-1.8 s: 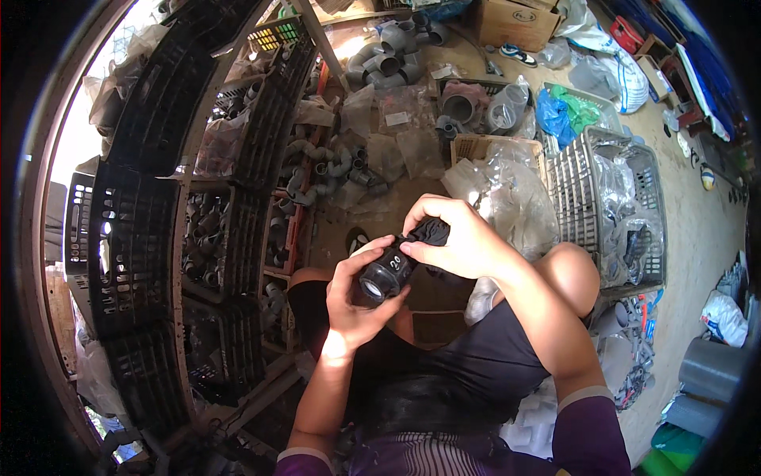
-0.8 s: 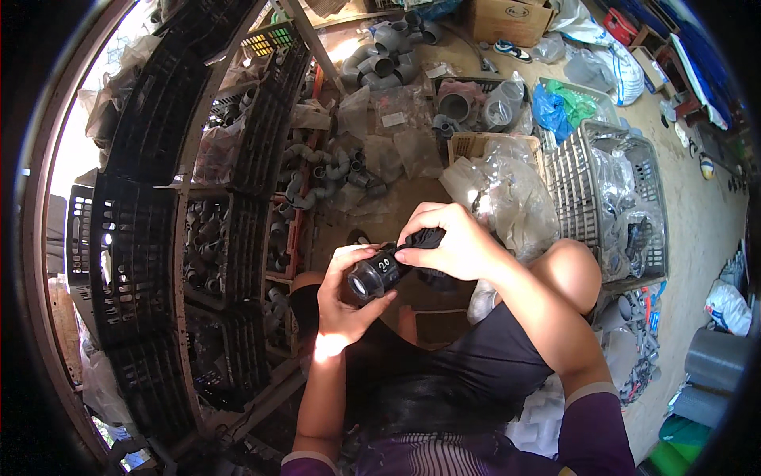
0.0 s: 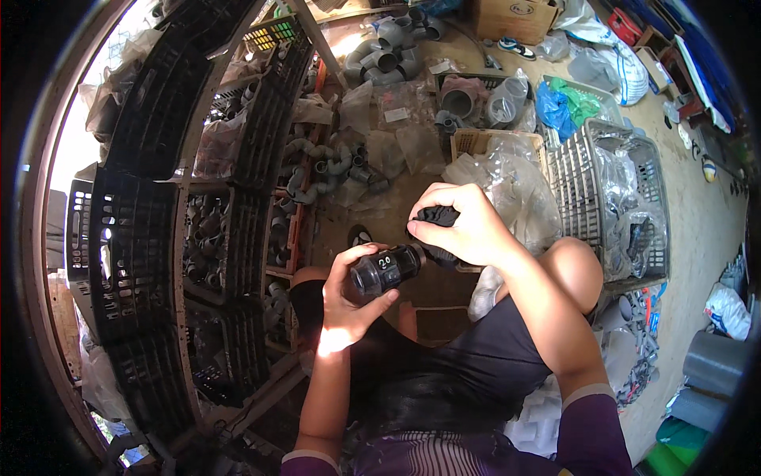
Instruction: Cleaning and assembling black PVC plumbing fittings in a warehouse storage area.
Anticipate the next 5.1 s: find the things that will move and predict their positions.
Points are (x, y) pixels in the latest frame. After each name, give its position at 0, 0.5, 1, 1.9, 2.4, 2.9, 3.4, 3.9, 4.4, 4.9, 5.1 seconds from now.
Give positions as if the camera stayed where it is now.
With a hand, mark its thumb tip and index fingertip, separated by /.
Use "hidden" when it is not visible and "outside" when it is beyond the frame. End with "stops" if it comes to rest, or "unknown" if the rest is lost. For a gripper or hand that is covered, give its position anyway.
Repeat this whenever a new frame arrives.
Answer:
black straight pipe fitting with threaded metal end: (386, 269) (386, 279) (380, 263) (380, 257) (384, 244) (379, 250) (381, 246) (378, 254) (375, 256) stops
black cleaning cloth: (440, 234) (428, 248) (446, 233) (435, 256) (420, 234) (424, 251) (450, 205) (439, 227) (425, 283) (430, 253) (433, 245)
left hand: (398, 295)/(376, 250) (394, 298)/(390, 260) (399, 289)/(369, 252) (405, 277)/(370, 237) (408, 260)/(372, 225) (403, 269)/(369, 230) (400, 267)/(372, 221) (402, 271)/(371, 234) (402, 270)/(363, 233) (393, 269)/(365, 236) (394, 270)/(358, 235)
right hand: (413, 235)/(412, 224) (416, 263)/(415, 250) (418, 223)/(422, 213) (418, 240)/(408, 196) (414, 246)/(402, 213) (399, 247)/(401, 236) (401, 231)/(403, 226) (422, 205)/(424, 198) (394, 239)/(398, 221) (411, 231)/(417, 215) (414, 215)/(415, 203)

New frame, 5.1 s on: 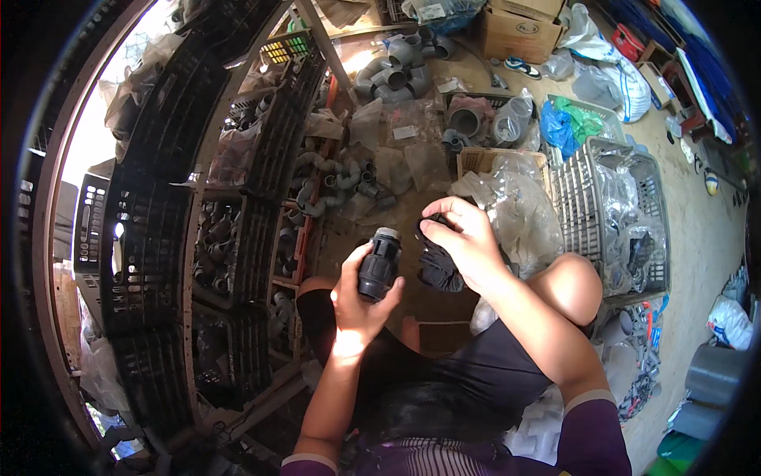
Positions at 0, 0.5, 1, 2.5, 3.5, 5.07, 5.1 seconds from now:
black straight pipe fitting with threaded metal end: (379, 264) (388, 271) (388, 266) (390, 267) (387, 262) (407, 270) (405, 265)
black cleaning cloth: (440, 256) (441, 304) (430, 257) (448, 301) (440, 293) (434, 262) (430, 257)
left hand: (402, 280)/(369, 244) (409, 288)/(374, 251) (401, 284)/(375, 246) (396, 289)/(381, 252) (392, 285)/(376, 250) (422, 276)/(402, 257) (420, 272)/(403, 256)
right hand: (423, 227)/(424, 216) (402, 262)/(402, 273) (406, 261)/(412, 257) (402, 268)/(409, 284) (405, 254)/(411, 270) (470, 190)/(454, 202) (443, 207)/(433, 209)

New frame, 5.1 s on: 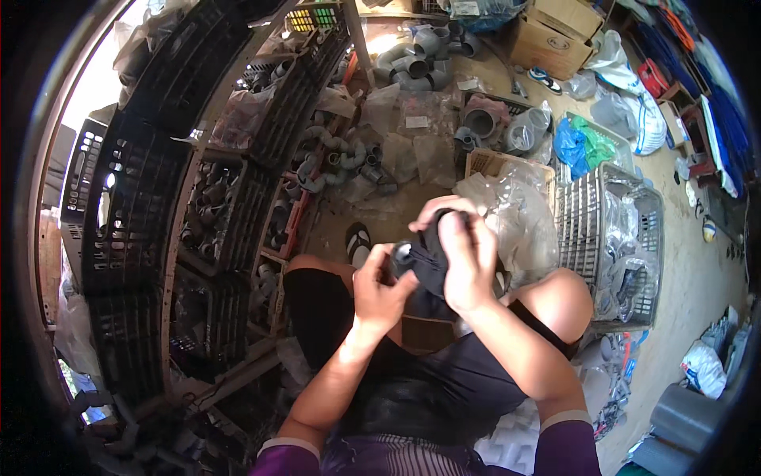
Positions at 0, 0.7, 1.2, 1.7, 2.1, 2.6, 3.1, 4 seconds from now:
black straight pipe fitting with threaded metal end: (403, 259) (412, 259) (410, 267) (408, 274) (409, 282) (400, 275) (394, 274) (376, 285)
black cleaning cloth: (435, 257) (446, 240) (443, 268) (437, 252) (442, 265) (468, 238) (433, 259) (419, 268)
left hand: (417, 269)/(401, 249) (379, 263)/(406, 244) (382, 252)/(406, 251) (407, 259)/(399, 257) (361, 292)/(411, 265) (346, 274)/(407, 262) (386, 261)/(387, 257) (363, 244)/(387, 252)
right hand: (456, 207)/(446, 207) (429, 213)/(425, 228) (398, 252)/(408, 233) (404, 240)/(417, 237) (427, 212)/(424, 232) (481, 195)/(452, 201) (411, 271)/(417, 246) (407, 281)/(403, 256)

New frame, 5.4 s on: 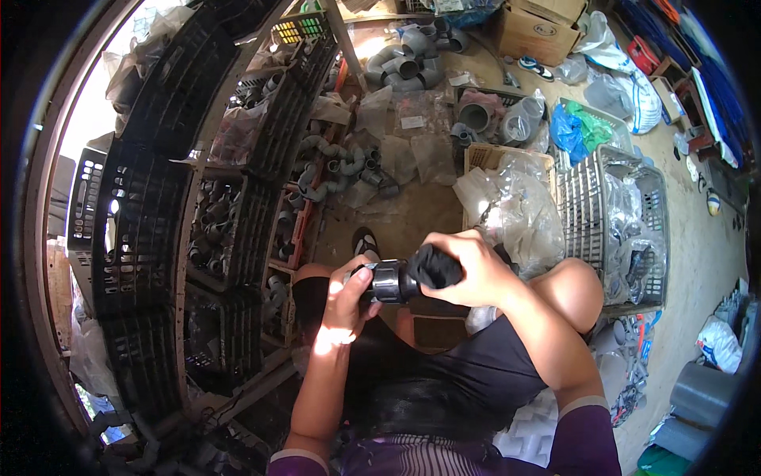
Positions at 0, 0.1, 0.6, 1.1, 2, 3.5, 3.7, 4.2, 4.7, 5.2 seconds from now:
black straight pipe fitting with threaded metal end: (392, 281) (389, 288) (394, 273) (395, 275) (396, 272) (372, 261) (375, 267) (383, 273) (390, 279) (405, 288)
black cleaning cloth: (436, 268) (433, 290) (423, 264) (431, 243) (442, 231) (459, 236) (456, 237) (456, 238) (438, 255) (447, 262)
left hand: (363, 269)/(379, 281) (361, 264)/(379, 286) (375, 255)/(392, 272) (404, 278)/(387, 264) (361, 258)/(400, 274) (372, 255)/(395, 272) (382, 263)/(404, 281) unknown
right hand: (425, 288)/(424, 261) (427, 288)/(422, 269) (409, 247)/(414, 235) (406, 237)/(408, 235) (415, 229)/(412, 221) (460, 211)/(448, 208) (454, 214)/(443, 209) (447, 218)/(436, 212) (413, 301)/(403, 236) (418, 313)/(410, 275)

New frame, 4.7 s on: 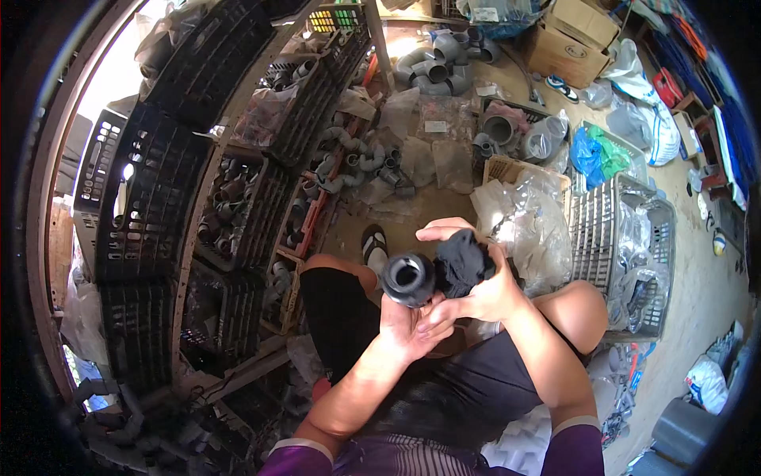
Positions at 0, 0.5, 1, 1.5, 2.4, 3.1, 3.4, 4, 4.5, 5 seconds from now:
black straight pipe fitting with threaded metal end: (409, 280) (427, 291) (415, 314) (414, 310) (402, 289) (421, 279) (438, 253) (470, 200) (544, 210) (565, 252)
black cleaning cloth: (463, 262) (471, 270) (451, 293) (446, 293) (448, 285) (453, 242) (428, 265) (498, 211) (551, 231) (567, 271)
left hand: (403, 266)/(435, 294) (393, 311)/(394, 281) (378, 317)/(398, 301) (379, 318)/(397, 300) (401, 322)/(387, 257) (421, 283)/(417, 259) (394, 297)/(394, 277) (442, 222)/(437, 202) (550, 221)/(534, 191) (567, 272)/(576, 238)
right hand: (433, 305)/(430, 239) (437, 317)/(432, 279) (430, 338)/(427, 306) (427, 336)/(428, 300) (414, 319)/(423, 268) (437, 241)/(435, 232) (407, 275)/(417, 245) (486, 223)/(486, 202) (573, 195)/(559, 188) (590, 221)/(574, 220)

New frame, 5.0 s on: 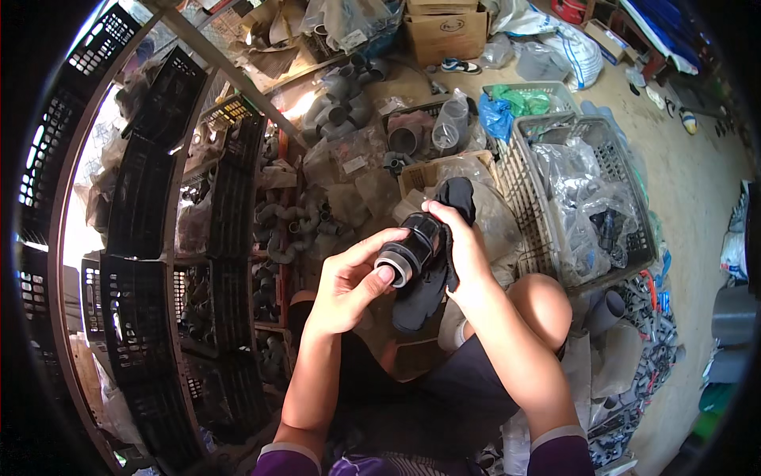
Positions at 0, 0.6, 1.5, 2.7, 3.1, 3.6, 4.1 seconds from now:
black straight pipe fitting with threaded metal end: (407, 249) (607, 162) hidden hidden hidden hidden hidden
black cleaning cloth: (436, 262) (574, 217) (594, 269) (602, 287) (490, 285) (282, 255) (358, 268)
black tee pipe fitting: hidden hidden (597, 232) (610, 225) (460, 207) (338, 233) (361, 273)
left hand: (394, 272)/(402, 233) (314, 264)/(322, 279) (392, 339)/(397, 341) (383, 330)/(389, 326) (417, 273)/(401, 198) (329, 266)/(306, 233) (340, 299)/(330, 257)
right hand: (435, 201)/(426, 208) (640, 188)/(625, 189) (604, 235)/(610, 242) (603, 262)/(612, 250) (472, 299)/(470, 233) (270, 204)/(271, 181) (301, 219)/(315, 221)

